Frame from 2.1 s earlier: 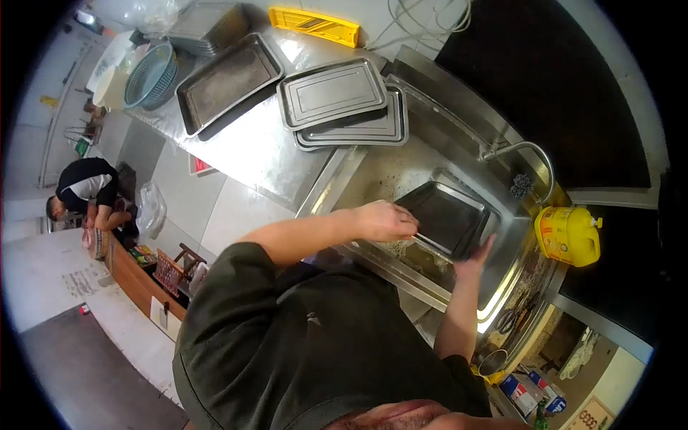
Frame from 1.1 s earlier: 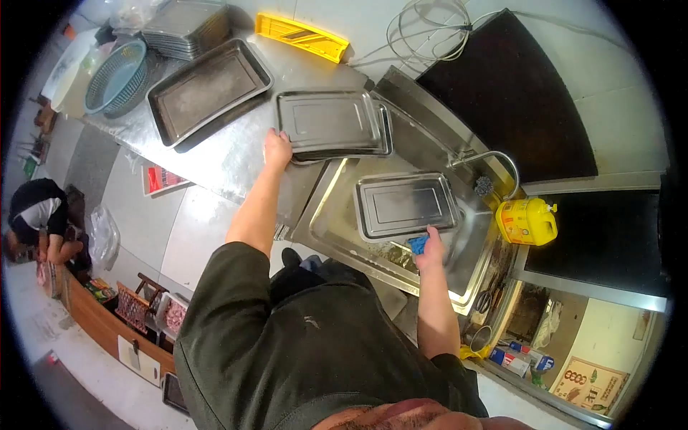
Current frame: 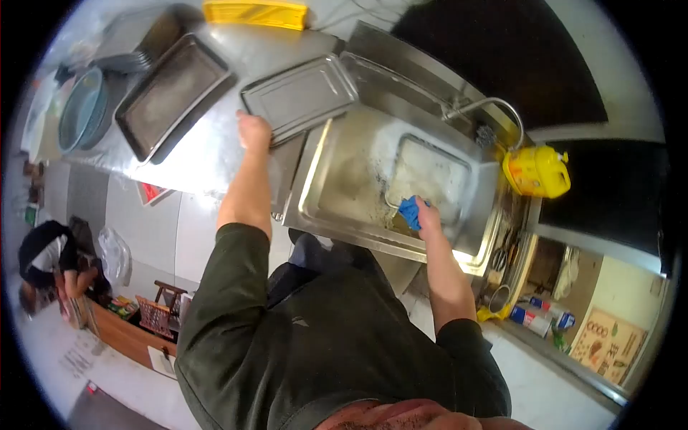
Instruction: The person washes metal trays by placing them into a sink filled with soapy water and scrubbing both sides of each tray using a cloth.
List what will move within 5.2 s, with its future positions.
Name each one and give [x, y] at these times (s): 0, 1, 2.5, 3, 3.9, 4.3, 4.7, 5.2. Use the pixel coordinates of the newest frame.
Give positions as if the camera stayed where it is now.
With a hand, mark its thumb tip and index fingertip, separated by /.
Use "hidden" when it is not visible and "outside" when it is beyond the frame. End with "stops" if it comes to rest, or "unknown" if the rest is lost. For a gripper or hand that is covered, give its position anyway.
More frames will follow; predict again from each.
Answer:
deep steel tray: [430, 181] [434, 165] [446, 161] [450, 159] [444, 157] [444, 152] stops
blue cloth: [411, 212] [412, 233] [440, 165] [427, 123] [430, 215] [439, 178] [422, 145] [405, 156]
left hand: [254, 119]/[243, 113] [385, 164]/[378, 169] [403, 165]/[398, 162] [400, 144]/[392, 153] [399, 137]/[388, 139] [395, 139]/[386, 145] [400, 144]/[391, 145] [399, 143]/[393, 147]
right hand: [417, 195]/[414, 202] [415, 235]/[418, 239] [447, 164]/[449, 158] [429, 127]/[429, 121] [433, 208]/[437, 209] [443, 172]/[442, 172] [417, 145]/[419, 148] [407, 157]/[407, 160]

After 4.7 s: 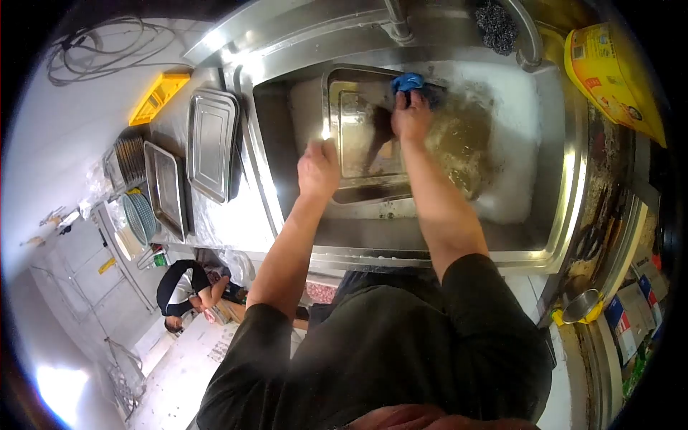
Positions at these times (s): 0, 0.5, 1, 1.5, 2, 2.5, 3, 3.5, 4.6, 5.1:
deep steel tray: [387, 133] [382, 130] [370, 127] [370, 129] [369, 132] [359, 133] [367, 130] [364, 129] [367, 133] [369, 137]
blue cloth: [410, 87] [384, 122] [378, 88] [350, 127] [350, 142] [405, 149] [354, 97] [319, 148] [384, 100] [407, 122]
left hand: [329, 141]/[323, 146] [327, 140]/[325, 149] [323, 139]/[320, 144] [317, 139]/[320, 149] [306, 140]/[316, 154] [304, 135]/[308, 153] [306, 130]/[314, 146] [281, 129]/[306, 143] [318, 132]/[315, 149] [322, 140]/[317, 156]
right hand: [399, 94]/[409, 93] [385, 123]/[393, 125] [345, 95]/[347, 83] [335, 131]/[331, 119] [328, 148]/[328, 152] [408, 164]/[411, 156] [357, 83]/[360, 80] [318, 151]/[320, 142] [374, 115]/[377, 97] [410, 121]/[419, 112]

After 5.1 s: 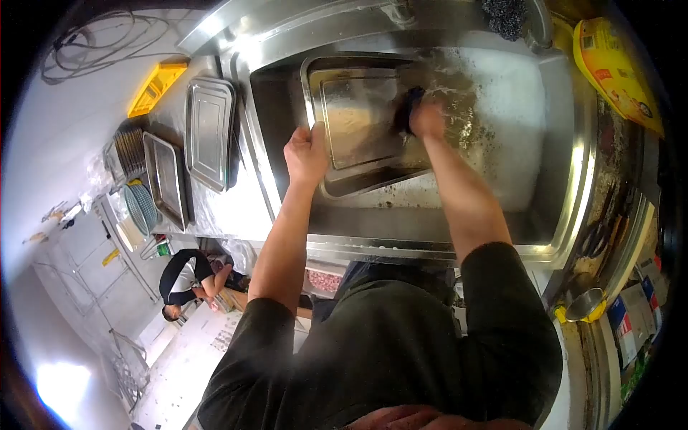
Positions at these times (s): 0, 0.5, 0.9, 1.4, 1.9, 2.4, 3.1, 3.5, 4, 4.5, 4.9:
deep steel tray: [370, 123] [369, 113] [376, 111] [385, 115] [381, 117] [385, 112] [381, 107] [381, 115] [376, 116] [370, 124] [369, 127]
blue cloth: [410, 109] [335, 121] [341, 161] [384, 145] [421, 126] [331, 179] [440, 128] [423, 125] [337, 146] [413, 151] [335, 160]
left hand: [320, 126]/[315, 143] [313, 118]/[311, 136] [318, 129]/[311, 146] [327, 130]/[319, 147] [328, 132]/[320, 154] [327, 123]/[319, 142] [324, 119]/[315, 138] [312, 113]/[317, 131] [312, 110]/[315, 127] [308, 113]/[312, 131] [304, 118]/[310, 135]
right hand: [413, 107]/[422, 98] [326, 132]/[323, 125] [344, 175]/[353, 167] [376, 150]/[385, 145] [416, 118]/[418, 118] [331, 192]/[327, 172] [445, 130]/[446, 114] [424, 123]/[426, 114] [329, 165]/[325, 157] [414, 162]/[414, 163] [332, 180]/[324, 164]

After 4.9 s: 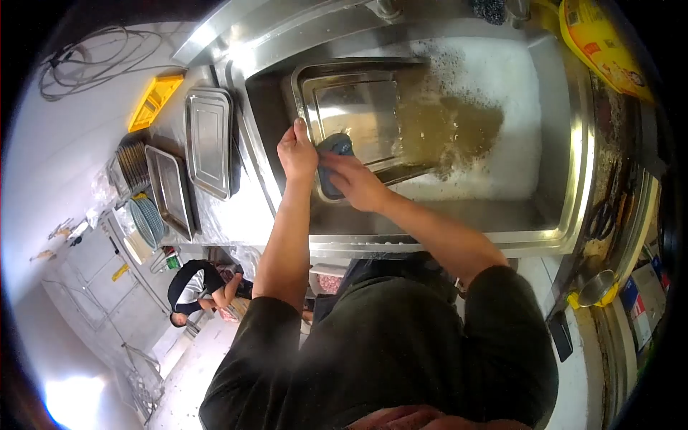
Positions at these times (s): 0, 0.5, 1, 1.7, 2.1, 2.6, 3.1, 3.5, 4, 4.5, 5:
deep steel tray: [365, 124] [356, 125] [361, 122] [371, 123] [373, 135] [372, 135] [375, 127] [367, 130] [360, 126] [356, 140] [356, 134]
blue cloth: [334, 158] [317, 111] [386, 86] [375, 130] [335, 86] [433, 80] [311, 96] [377, 132] [364, 102] [390, 94] [365, 115]
left hand: [300, 119]/[308, 136] [301, 125]/[306, 139] [304, 123]/[313, 143] [308, 133]/[316, 147] [327, 157]/[322, 164] [323, 154]/[316, 151] [329, 151]/[313, 133] [321, 147]/[321, 143] [313, 174]/[312, 157] [319, 188]/[315, 169] [312, 189]/[307, 169]
right hand: [332, 178]/[323, 163] [318, 128]/[312, 114] [388, 82]/[397, 83] [369, 130]/[375, 123] [335, 102]/[327, 78] [428, 79]/[439, 69] [306, 99]/[312, 88] [377, 135]/[389, 128] [354, 125]/[355, 103] [384, 97]/[396, 94] [359, 121]/[370, 108]

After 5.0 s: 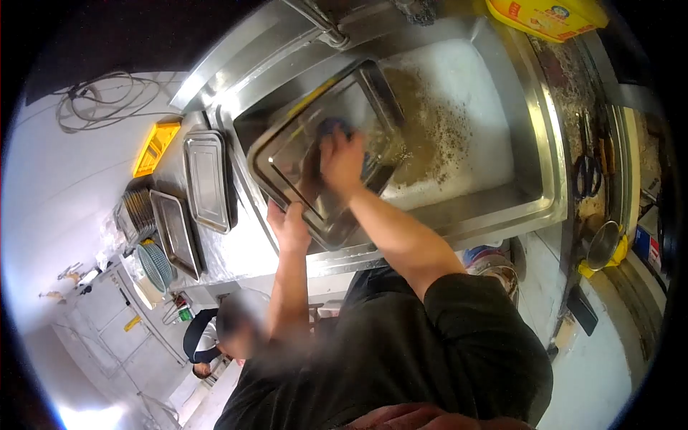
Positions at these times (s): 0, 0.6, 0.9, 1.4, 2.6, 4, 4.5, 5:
deep steel tray: [328, 150] [317, 151] [324, 153] [316, 167] [317, 181] [311, 152] [313, 151] [302, 155]
blue cloth: [334, 133] [424, 128] [345, 94] [340, 99] [393, 81] [322, 186] [359, 123] [365, 111]
left hand: [297, 204]/[290, 187] [283, 201]/[277, 188] [290, 202]/[284, 186] [280, 220]/[277, 205] [281, 244]/[270, 224] [274, 213]/[266, 200] [280, 220]/[267, 206] [276, 223]/[260, 208]
right hand: [329, 138]/[338, 127] [436, 107]/[440, 107] [340, 108]/[352, 98] [336, 112]/[339, 96] [401, 66]/[403, 72] [332, 201]/[335, 190] [361, 132]/[365, 126] [352, 122]/[361, 116]

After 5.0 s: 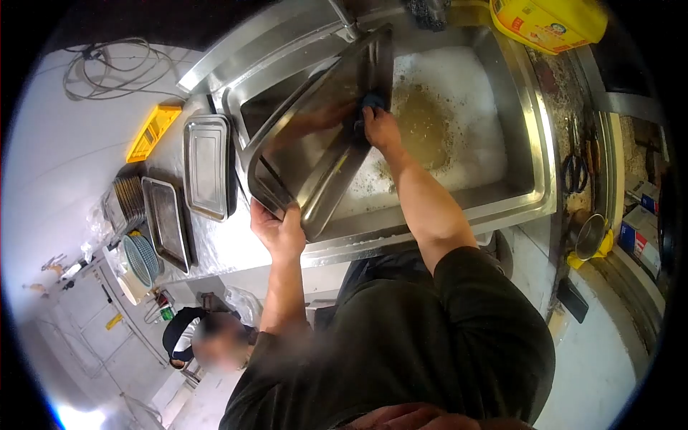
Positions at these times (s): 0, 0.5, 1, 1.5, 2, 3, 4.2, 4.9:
deep steel tray: [323, 134] [313, 136] [312, 130] [299, 131] [309, 128] [297, 139] [314, 145] [307, 146]
blue cloth: [372, 105] [422, 133] [340, 121] [353, 136] [320, 118] [358, 66] [399, 147] [363, 143]
left hand: [292, 201]/[276, 185] [278, 190]/[268, 180] [283, 189]/[264, 172] [262, 204]/[244, 182] [272, 199]/[252, 178] [272, 210]/[251, 190] [272, 207]/[255, 191] [273, 215]/[249, 194]
right hand: [360, 114]/[368, 110] [415, 139]/[419, 138] [334, 135]/[344, 125] [344, 152]/[355, 125] [308, 143]/[313, 117] [340, 90]/[354, 59] [395, 135]/[407, 138] [357, 155]/[375, 124]

